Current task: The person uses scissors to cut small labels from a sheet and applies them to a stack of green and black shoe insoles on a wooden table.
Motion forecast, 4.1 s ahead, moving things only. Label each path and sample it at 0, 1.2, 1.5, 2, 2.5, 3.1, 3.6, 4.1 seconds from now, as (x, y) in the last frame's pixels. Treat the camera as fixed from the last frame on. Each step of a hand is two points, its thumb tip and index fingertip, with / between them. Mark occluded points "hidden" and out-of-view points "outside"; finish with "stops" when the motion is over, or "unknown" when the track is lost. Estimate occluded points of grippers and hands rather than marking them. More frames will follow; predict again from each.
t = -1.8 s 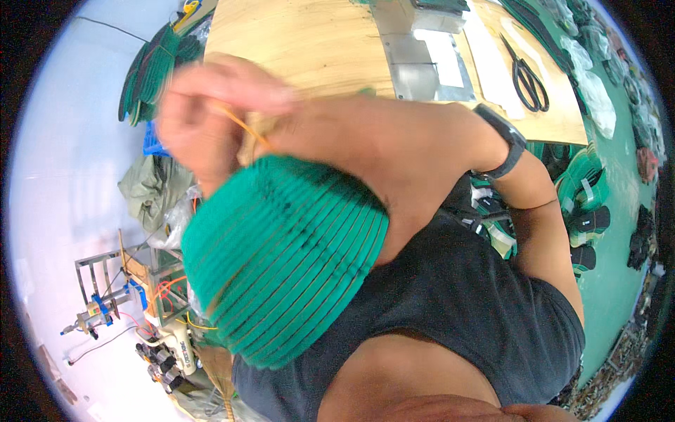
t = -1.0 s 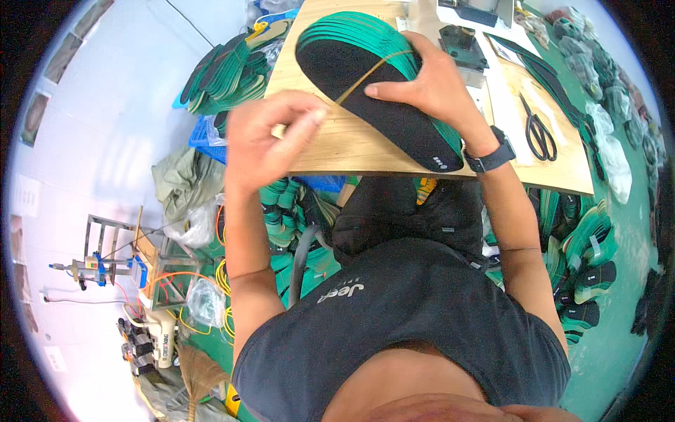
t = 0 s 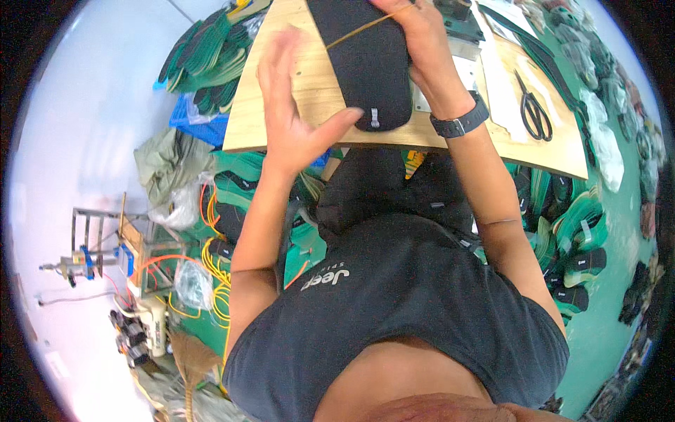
banded bundle of green and black insoles: (364, 53) (204, 240) (224, 229) hidden hidden hidden hidden hidden
black-topped stack of green insoles: (190, 49) hidden hidden (196, 38) (201, 30) (338, 65) (313, 73) (321, 74)
beige-topped stack of green insoles: (181, 44) hidden hidden (189, 35) (192, 28) (311, 59) (290, 78) (283, 85)
left hand: (347, 86)/(303, 42) (196, 228)/(179, 248) (176, 196)/(154, 217) (203, 67)/(200, 37) (208, 44)/(177, 37) (278, 88)/(263, 73) (305, 62)/(272, 41) (295, 72)/(271, 47)
right hand: outside (347, 123)/(345, 117) (348, 124)/(346, 117) (354, 132)/(353, 126) (351, 129)/(350, 126) (350, 78)/(356, 64) (302, 97)/(314, 51) (321, 86)/(323, 53)

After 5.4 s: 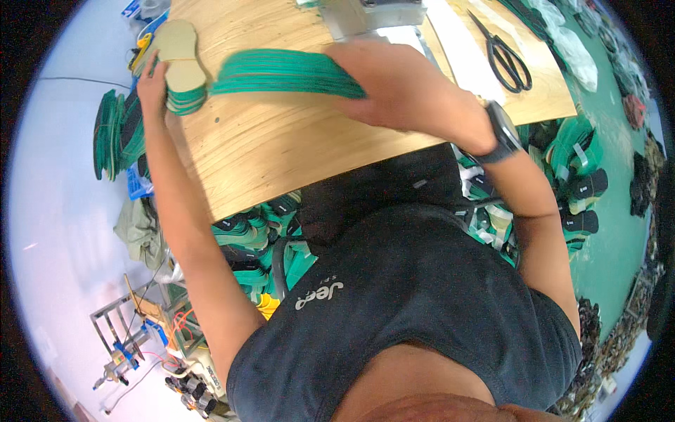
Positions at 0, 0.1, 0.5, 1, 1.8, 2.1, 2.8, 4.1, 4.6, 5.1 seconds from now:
black-topped stack of green insoles: (306, 74) (313, 87) (325, 121) (323, 122) (322, 130) (322, 133) (334, 100) (345, 109) stops
left hand: (165, 61)/(159, 52) (163, 54)/(154, 48) (299, 156)/(317, 96) (275, 90)/(278, 55) (254, 131)/(274, 82) (258, 148)/(265, 96) (276, 137)/(262, 87) (257, 95)/(249, 73) (276, 131)/(261, 84) (286, 161)/(240, 82)
right hand: (349, 93)/(342, 63) (380, 112)/(374, 77) (407, 88)/(413, 67) (530, 54)/(531, 50) (500, 53)/(520, 38) (359, 144)/(353, 102) (414, 112)/(407, 62) (422, 84)/(423, 56) (430, 123)/(429, 64) (432, 121)/(439, 63)

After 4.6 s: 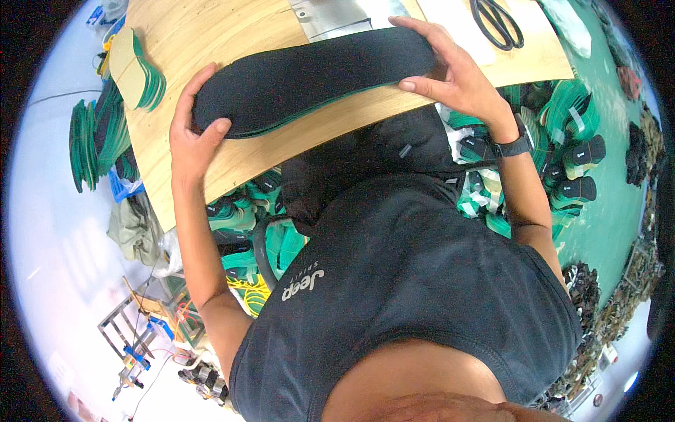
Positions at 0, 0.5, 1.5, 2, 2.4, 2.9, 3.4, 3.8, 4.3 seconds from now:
black-topped stack of green insoles: (314, 80) (309, 80) (287, 37) (276, 26) stops
left hand: (231, 117)/(212, 70) (249, 147)/(190, 73) (225, 91)/(187, 43) (217, 76)/(179, 34) (212, 84)/(175, 47) (278, 84)/(287, 68) (316, 85)/(324, 75) stops
right hand: (405, 84)/(397, 19) (408, 82)/(409, 17) (387, 30)/outside (370, 8)/outside (373, 26)/outside (490, 15)/(494, 10) outside outside outside

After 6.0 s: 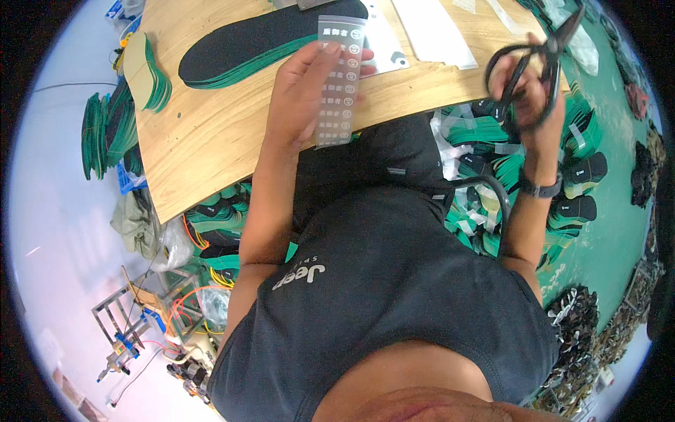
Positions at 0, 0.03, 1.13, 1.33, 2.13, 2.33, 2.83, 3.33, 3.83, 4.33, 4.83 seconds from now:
black-topped stack of green insoles: (264, 42) (264, 42) (264, 42) (264, 42) (264, 42) (264, 42) (264, 42) (264, 42) (280, 36) stops
black scissors: (534, 72) (526, 86) (424, 95) (421, 97) (428, 121) (426, 127) (503, 67) (493, 25) stops
clear sheet of white labels: (339, 81) (341, 81) (337, 91) (340, 93) (353, 106) (355, 117) (413, 123) (367, 96) (383, 69) (365, 63) (359, 64)
left hand: (335, 48)/(351, 48) (336, 49)/(351, 48) (337, 57)/(345, 61) (342, 61)/(348, 66) (352, 74)/(357, 77) (361, 86)/(367, 89) (406, 115)/(407, 109) (356, 83)/(362, 72) (280, 44)/(280, 3) (284, 48)/(277, 10) (289, 48)/(277, 10)
right hand: (529, 65)/(515, 39) (525, 78)/(504, 46) (440, 149)/(412, 83) (439, 149)/(406, 88) (432, 171)/(414, 111) (429, 178)/(413, 115) (489, 63)/(504, 46) (377, 120)/(377, 105) (394, 12)/(382, 19) (361, 24)/(354, 36) (350, 23)/(346, 36)

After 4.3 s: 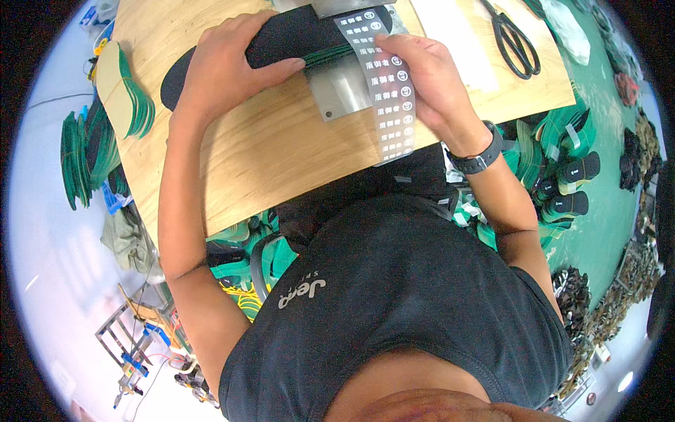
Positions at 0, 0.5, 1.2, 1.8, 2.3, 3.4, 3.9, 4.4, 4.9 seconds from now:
clear sheet of white labels: (387, 84) (380, 86) (379, 87) (377, 93) (408, 84) (377, 92) (409, 99) (423, 83) (390, 82)
left hand: (288, 61)/(277, 14) (294, 60)/(277, 14) (294, 63)/(277, 13) (298, 50)/(289, 16) (227, 44)/(226, 45) (283, 57)/(272, 17) (290, 62)/(272, 20) (290, 57)/(274, 23) (243, 34)/(236, 27)
right hand: (384, 38)/(375, 52) (372, 36)/(366, 51) (373, 34)/(362, 49) (374, 33)/(365, 53) (413, 38)/(402, 47) (382, 35)/(373, 52) (434, 44)/(421, 49) (443, 30)/(433, 30) (393, 36)/(384, 46)

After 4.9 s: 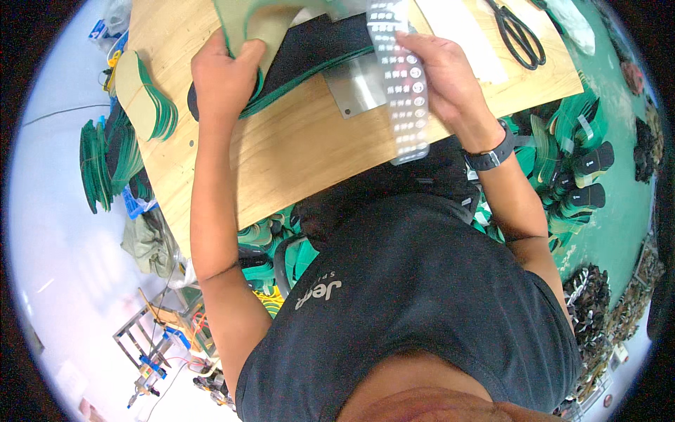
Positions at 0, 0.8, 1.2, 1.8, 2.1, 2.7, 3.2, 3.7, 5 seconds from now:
left hand: (261, 41)/(253, 35) (251, 41)/(252, 38) (240, 43)/(240, 38) (307, 62)/(285, 43) (316, 65)/(290, 37) (234, 36)/(240, 44) (246, 36)/(249, 47) (303, 57)/(281, 29) (247, 36)/(250, 44)
right hand: (402, 36)/(395, 46) (393, 41)/(388, 54) (390, 45)/(388, 62) (391, 44)/(385, 58) (396, 44)/(388, 55) (385, 42)/(383, 53) (388, 40)/(389, 57) (387, 41)/(384, 60) (387, 39)/(386, 50)

